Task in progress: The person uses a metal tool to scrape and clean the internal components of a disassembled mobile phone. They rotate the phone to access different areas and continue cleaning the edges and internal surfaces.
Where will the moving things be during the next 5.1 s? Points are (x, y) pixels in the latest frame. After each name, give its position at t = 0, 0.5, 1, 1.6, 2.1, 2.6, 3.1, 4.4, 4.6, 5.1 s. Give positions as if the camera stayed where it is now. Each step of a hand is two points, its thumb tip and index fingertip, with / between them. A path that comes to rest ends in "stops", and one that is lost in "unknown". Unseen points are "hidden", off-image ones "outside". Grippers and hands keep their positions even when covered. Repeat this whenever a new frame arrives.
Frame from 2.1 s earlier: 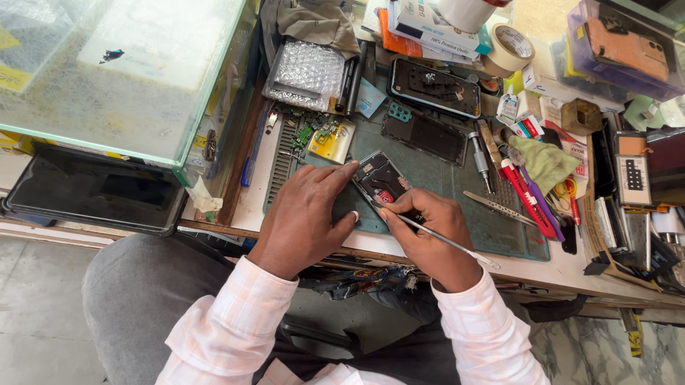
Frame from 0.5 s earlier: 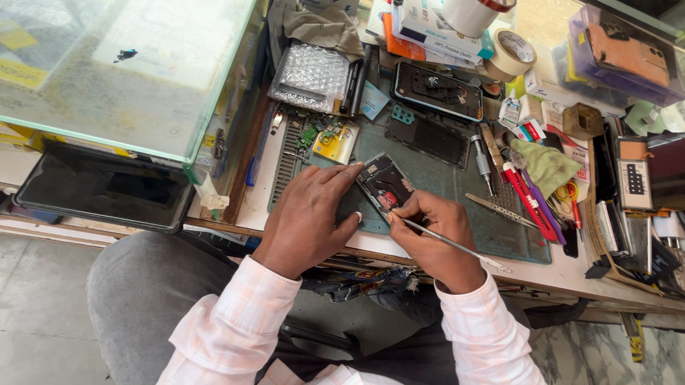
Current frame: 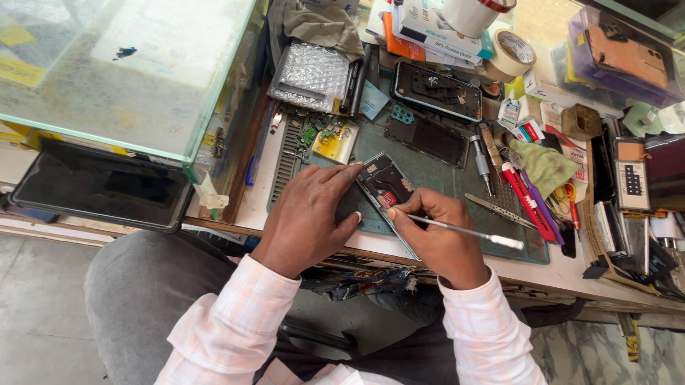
thin metal scraping tool: (458, 229) (447, 225) (450, 226) (476, 234) (471, 226) (473, 238) (463, 306) (423, 292) (440, 283) (449, 340)
left hand: (355, 217)/(358, 162) (353, 218)/(357, 162) (354, 218)/(358, 163) (356, 217)/(360, 162) (355, 217)/(359, 160) (356, 217)/(360, 162) (340, 206)/(367, 161) (339, 202)/(359, 172) stops
right hand: (389, 212)/(398, 218) (387, 210)/(395, 214) (389, 211)/(397, 217) (403, 227)/(412, 233) (400, 220)/(408, 228) (402, 226)/(413, 232) (413, 262)/(412, 247) (400, 253)/(397, 247) (410, 257)/(412, 252) (396, 308)/(432, 303)

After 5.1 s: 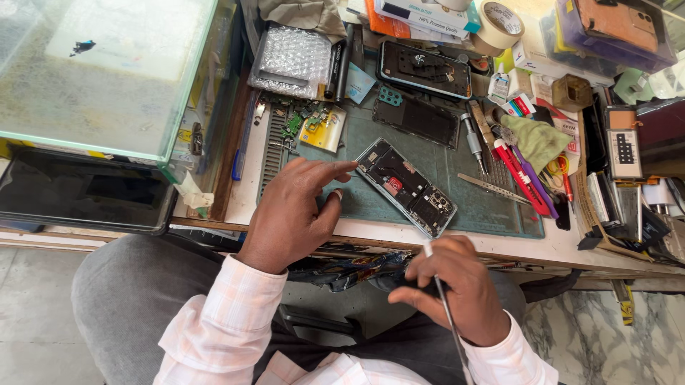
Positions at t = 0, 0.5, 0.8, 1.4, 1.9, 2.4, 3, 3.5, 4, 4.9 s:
thin metal scraping tool: (451, 319) (436, 303) (453, 302) (449, 279) (443, 278) (421, 272) (463, 314) (439, 314) (428, 322) (454, 255)
left hand: (333, 195)/(352, 163) (331, 206)/(354, 174) (336, 220)/(365, 194) (340, 223)/(359, 196) (336, 214)/(358, 192) (334, 206)/(355, 183) (334, 208)/(355, 185) (354, 219)/(357, 185) (354, 223)/(346, 209) (333, 196)/(335, 165)
right hand: (396, 291)/(432, 284) (400, 271)/(423, 273) (413, 260)/(440, 266) (417, 234)/(436, 240) (409, 235)/(427, 242) (391, 240)/(408, 236) (417, 271)/(450, 275) (410, 269)/(436, 276) (385, 288)/(413, 286) (416, 240)/(456, 225)

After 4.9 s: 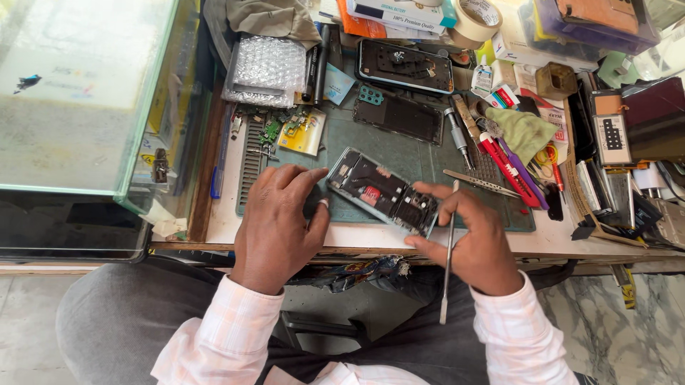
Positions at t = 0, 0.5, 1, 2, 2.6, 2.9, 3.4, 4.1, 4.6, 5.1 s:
thin metal scraping tool: (449, 252) (467, 264) (443, 259) (434, 252) (422, 242) (423, 241) (417, 234) (412, 227) (399, 219) (470, 237)
left hand: (322, 202)/(323, 171) (327, 210)/(325, 170) (358, 238)/(327, 170) (355, 236)/(330, 173) (353, 233)/(330, 175) stops
right hand: (411, 240)/(449, 223) (427, 229)/(421, 212) (391, 239)/(397, 227) (385, 233)/(389, 225) (375, 226)/(379, 217) (374, 224)/(376, 215) (366, 219)/(369, 209) (361, 214)/(366, 206) (353, 209)/(359, 201) (401, 235)/(414, 229)

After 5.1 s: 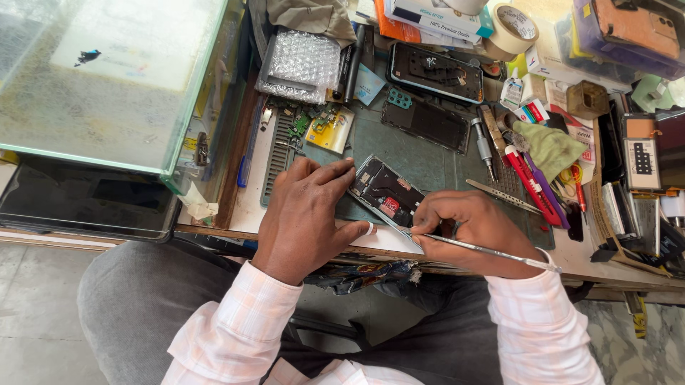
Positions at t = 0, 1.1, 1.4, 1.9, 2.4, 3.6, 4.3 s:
thin metal scraping tool: (485, 250) (468, 259) (464, 254) (457, 252) (469, 242) (467, 251) (467, 249)
left hand: (363, 232)/(351, 171) (351, 220)/(341, 176) (355, 232)/(337, 171) (347, 214)/(335, 178) (348, 215)/(326, 197) (346, 221)/(336, 184) (347, 219)/(336, 187)
right hand: (414, 242)/(428, 237) (416, 255)/(444, 233) (411, 260)/(442, 228) (407, 246)/(454, 232) (420, 225)/(463, 215) (424, 226)/(461, 230) (424, 222)/(458, 225)

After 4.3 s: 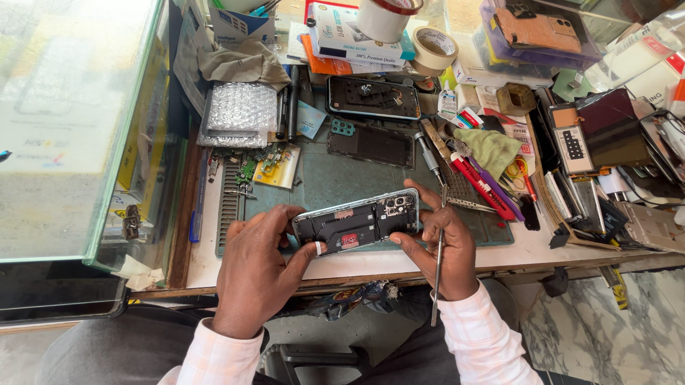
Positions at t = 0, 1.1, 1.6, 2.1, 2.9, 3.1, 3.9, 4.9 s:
thin metal scraping tool: (440, 256) (439, 253) (438, 252) (437, 252) (437, 252) (440, 249) (450, 246) (446, 260)
left hand: (319, 248)/(303, 218) (320, 251)/(302, 188) (321, 249)/(307, 195) (319, 249)/(307, 196) (321, 248)/(308, 196) (323, 249)/(305, 191) (314, 241)/(295, 179) (308, 239)/(310, 220)
right hand: (396, 236)/(428, 234) (395, 235)/(426, 232) (394, 234)/(424, 232) (393, 234)/(423, 233) (394, 234)/(423, 236) (397, 231)/(425, 229) (403, 229)/(433, 218) (405, 232)/(435, 238)

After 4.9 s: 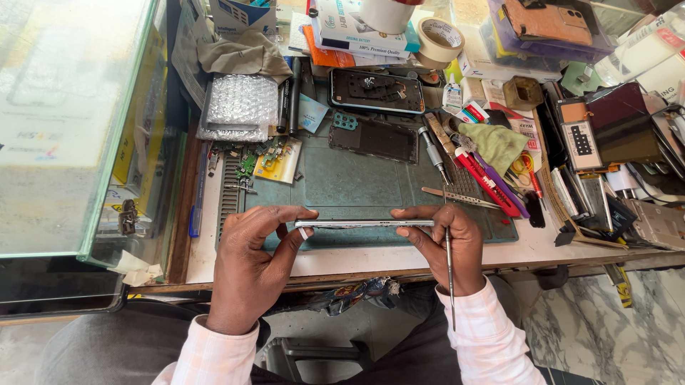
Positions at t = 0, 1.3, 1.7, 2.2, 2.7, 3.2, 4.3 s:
thin metal scraping tool: (448, 257) (437, 255) (439, 257) (462, 248) (467, 244) (462, 248) (471, 251)
left hand: (309, 235)/(311, 215) (302, 227)/(309, 211) (306, 225)/(304, 195) (320, 253)/(300, 176) (328, 255)/(298, 181) (322, 256)/(293, 174) (335, 251)/(310, 186)
right hand: (407, 228)/(437, 235) (398, 226)/(434, 229) (399, 228)/(432, 230) (410, 220)/(445, 222) (421, 214)/(447, 224) (413, 219)/(443, 225) (426, 221)/(452, 229)

